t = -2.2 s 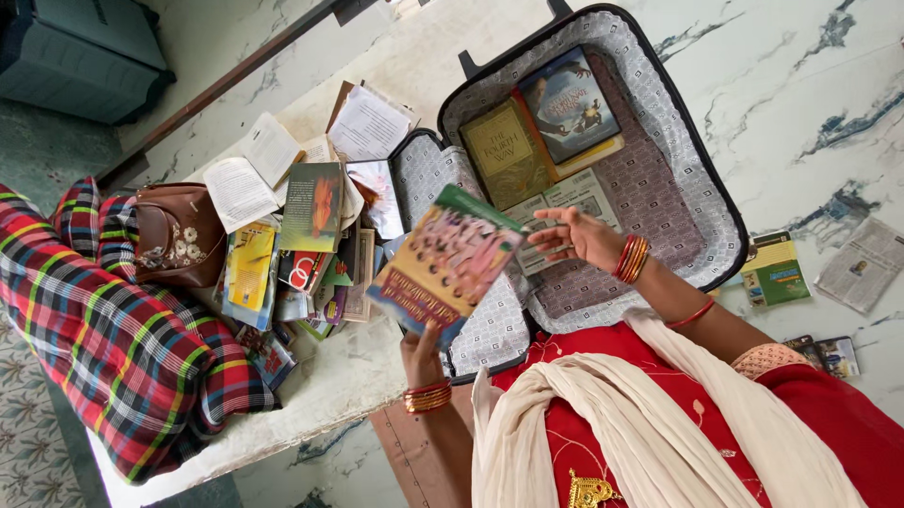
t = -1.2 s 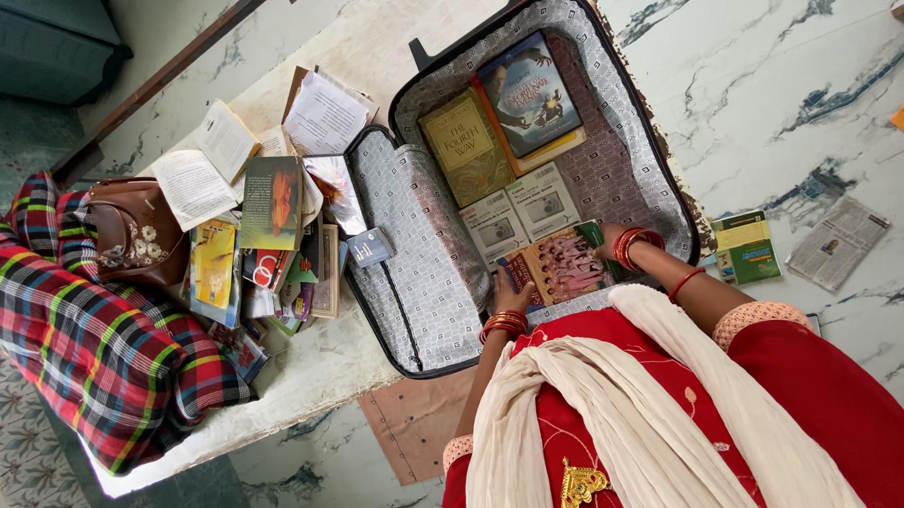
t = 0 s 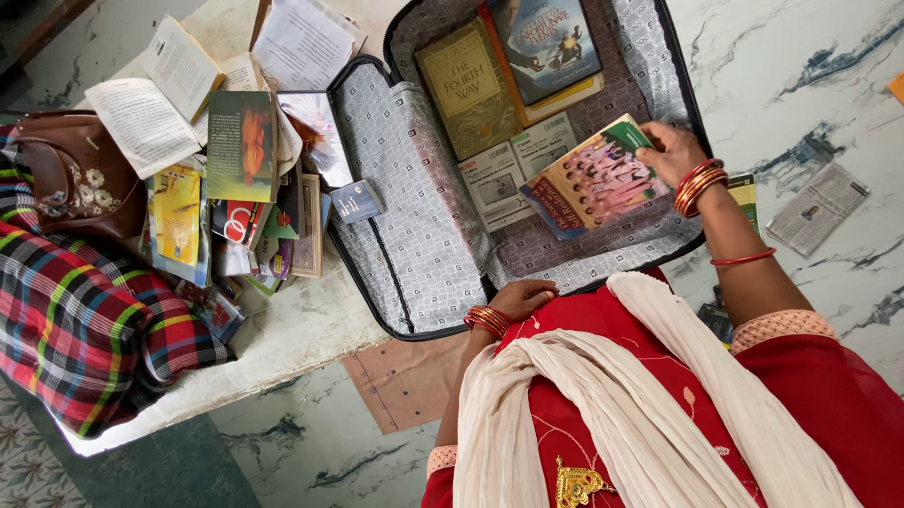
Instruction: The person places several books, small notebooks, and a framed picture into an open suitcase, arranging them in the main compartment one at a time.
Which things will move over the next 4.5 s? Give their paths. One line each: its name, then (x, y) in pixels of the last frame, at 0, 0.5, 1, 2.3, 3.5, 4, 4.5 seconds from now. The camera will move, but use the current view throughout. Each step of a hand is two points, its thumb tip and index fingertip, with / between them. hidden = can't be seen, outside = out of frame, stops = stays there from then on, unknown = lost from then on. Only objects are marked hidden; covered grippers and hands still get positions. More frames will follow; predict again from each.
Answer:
The Science of Self-Realization paperback: (596, 179) (573, 211) (604, 199) (609, 128) stops
left hand: (549, 295)/(555, 288) (549, 292)/(551, 283) (546, 289)/(549, 278) outside outside (276, 191)/(285, 197) (250, 177)/(262, 181)
right hand: (637, 154)/(634, 140) (600, 166)/(602, 153) (612, 161)/(599, 147) (567, 217)/(562, 193) (489, 233)/(481, 215) (464, 252)/(466, 213) (491, 262)/(493, 230)

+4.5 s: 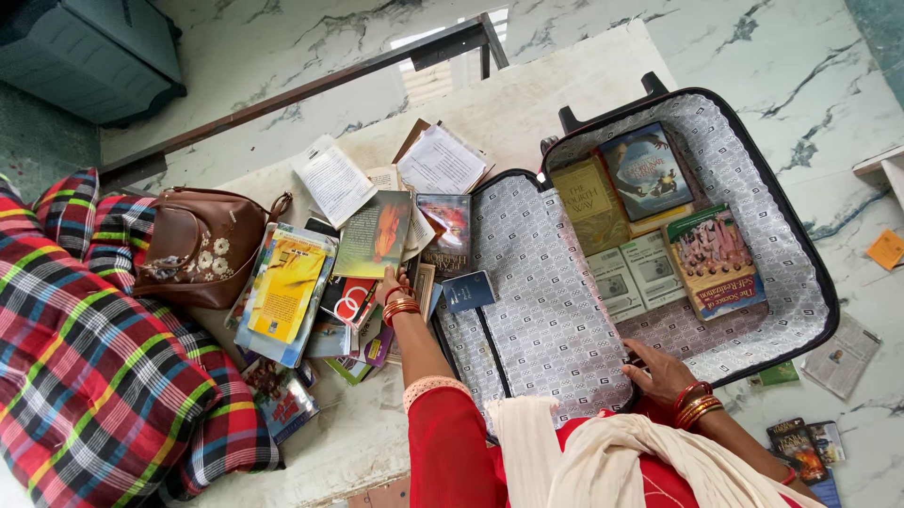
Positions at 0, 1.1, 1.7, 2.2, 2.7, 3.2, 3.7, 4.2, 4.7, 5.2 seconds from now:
dark green book with orange figure: (374, 234) (585, 310) (683, 336) (663, 335) (659, 334) (699, 332) stops
black and red Feminism book: (350, 298) (350, 298) (350, 298) (350, 298) (350, 298) (350, 298) (350, 298) (356, 285) (409, 305) (521, 328)
left hand: (385, 258)/(392, 264) (563, 376)/(567, 353) (652, 369)/(642, 356) (652, 374)/(640, 362) (662, 383)/(648, 371) (514, 337)/(522, 332) (380, 297)/(376, 308) (348, 307)/(357, 302) (436, 335)/(444, 337) (511, 395)/(516, 379)
right hand: (625, 367)/(625, 335) (726, 302)/(668, 291) (709, 311)/(707, 294) (698, 334)/(705, 330) (677, 331)/(675, 310) (611, 353)/(598, 312) (604, 353)/(592, 317) (605, 341)/(594, 307) (604, 338)/(593, 306) (617, 338)/(605, 317)

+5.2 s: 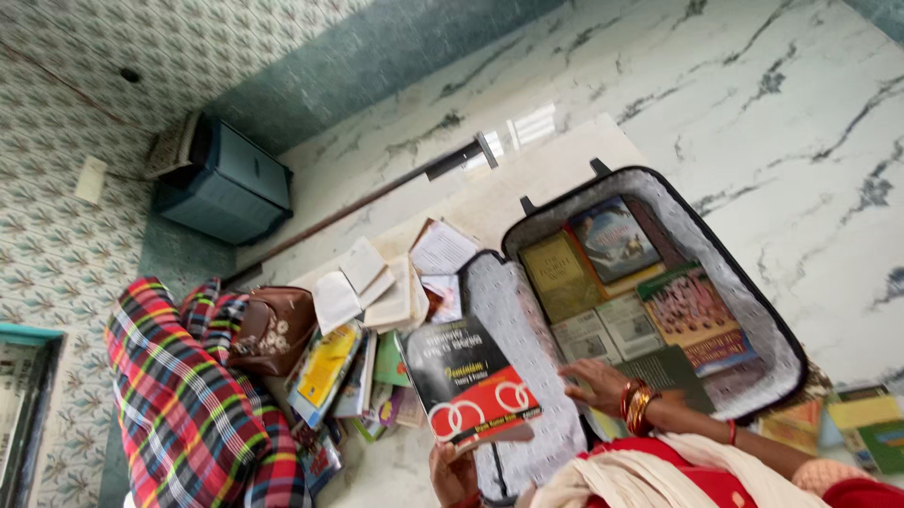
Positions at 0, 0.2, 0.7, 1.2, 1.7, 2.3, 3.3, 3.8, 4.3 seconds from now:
black and red Feminism book: (468, 381) (521, 340) (666, 363) (578, 274) (561, 273) (561, 277) (561, 276) (571, 260) (571, 260)
light blue notebook with landscape photos: (309, 406) (309, 406) (309, 406) (309, 406) (309, 406) (309, 406) (309, 406) (309, 406) (292, 393)
left hand: (448, 440)/(456, 426) (504, 438)/(512, 427) (630, 420)/(637, 432) (568, 347)/(558, 340) (599, 390)/(582, 372) (615, 399)/(595, 385) (613, 402)/(604, 401) (452, 402)/(456, 401) (310, 401)/(309, 415)
right hand: (566, 391)/(559, 372) (603, 383)/(582, 380) (707, 376)/(686, 353) (622, 286)/(614, 265) (602, 304)/(612, 289) (594, 303)/(593, 279) (594, 307)/(603, 273) (488, 390)/(481, 376) (438, 430)/(438, 422)

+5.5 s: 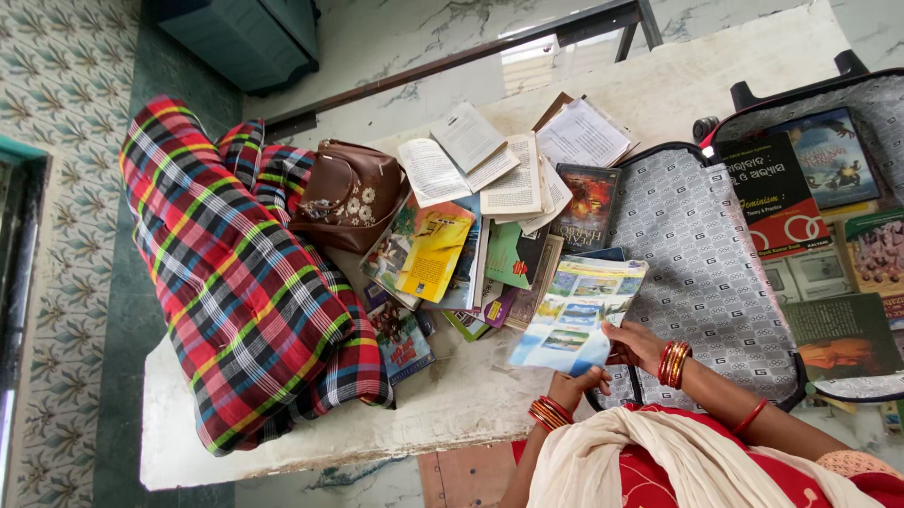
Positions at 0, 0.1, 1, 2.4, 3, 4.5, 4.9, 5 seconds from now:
light blue notebook with landscape photos: (579, 315) (581, 310) (822, 296) (796, 298) (828, 306) stops
large notebook with palm beach cover: (462, 261) (462, 261) (462, 261) (462, 261) (462, 261) (471, 265) (532, 310) (576, 329)
left hand: (595, 367)/(602, 371) (610, 368)/(614, 370) (792, 336)/(763, 300) (819, 367)/(804, 358) (756, 363)/(747, 356) (487, 284)/(489, 287) (541, 321)/(531, 318) (562, 339)/(546, 334)
right hand: (606, 323)/(593, 332) (616, 319)/(602, 323) (850, 308)/(840, 293) (834, 307)/(845, 274) (817, 312)/(821, 278) (684, 334)/(676, 327) (690, 329)/(684, 324) (714, 337)/(707, 333)

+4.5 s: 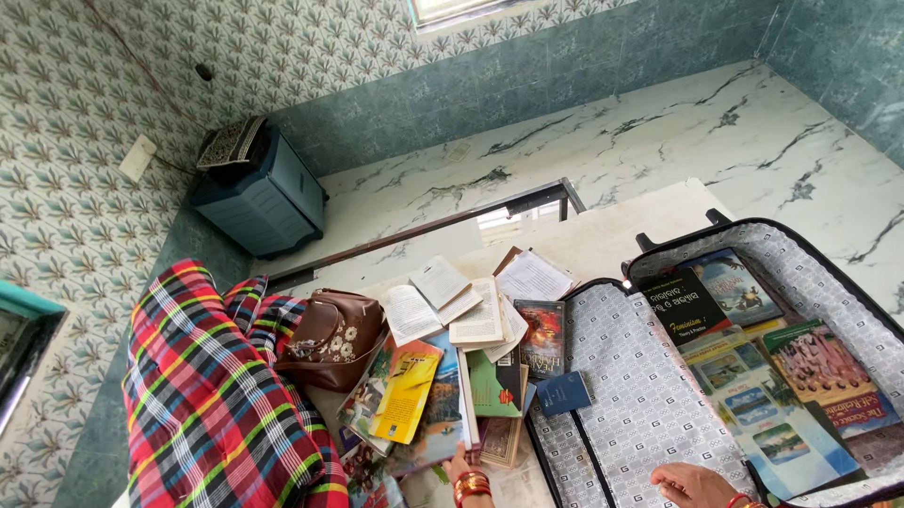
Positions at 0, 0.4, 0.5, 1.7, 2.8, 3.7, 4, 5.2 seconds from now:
large notebook with palm beach cover: (438, 402) (498, 453) (547, 474) (807, 360) (777, 343) (804, 341) (795, 341) (785, 337)
left hand: (452, 423)/(457, 428) (503, 464)/(496, 462) (523, 485)/(510, 480) outside/(792, 507) (794, 507)/(787, 505) (785, 505)/(780, 507) (784, 507)/(778, 507) outside
right hand: (654, 482)/(648, 474) (659, 475)/(654, 469) (685, 485)/(679, 481) (847, 403)/(836, 396) (838, 361)/(844, 350) (787, 433)/(741, 413) (776, 434)/(735, 416) outside/(731, 496)

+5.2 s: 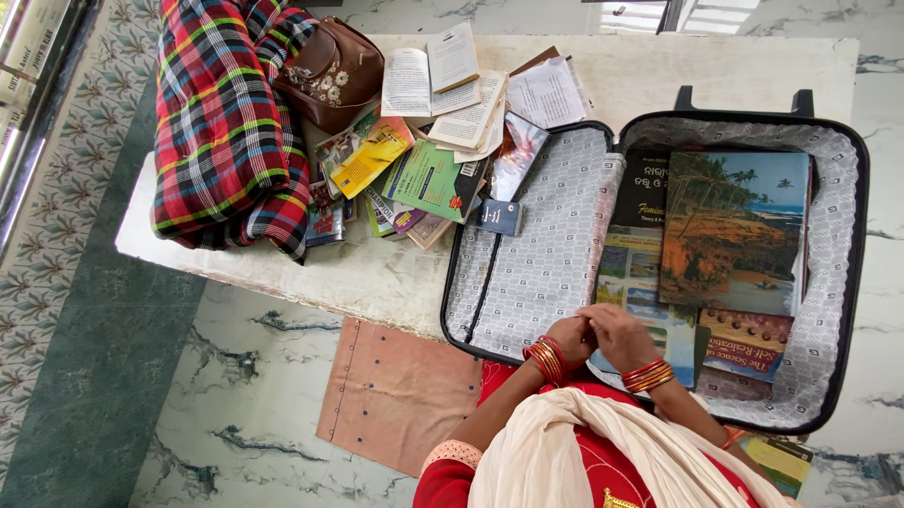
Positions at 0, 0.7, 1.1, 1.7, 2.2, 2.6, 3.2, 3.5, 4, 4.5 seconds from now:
light green book with black corner: (436, 179) (436, 179) (444, 178) (466, 214) (681, 308) (743, 330) (725, 324) (723, 323) (743, 323) (714, 314)
left hand: (595, 334)/(593, 331) (470, 201)/(476, 208) (465, 196)/(469, 204) (461, 247)/(462, 247) (605, 340)/(619, 328) (646, 367)/(647, 355) (635, 353)/(633, 343) stops
right hand: (594, 323)/(585, 308) (536, 308)/(535, 298) (551, 317)/(551, 307) (580, 324)/(579, 313) (719, 315)/(708, 296) (765, 329)/(782, 314) (766, 331)/(784, 317) (763, 329)/(780, 319) (693, 288)/(714, 245) (688, 289)/(702, 250)

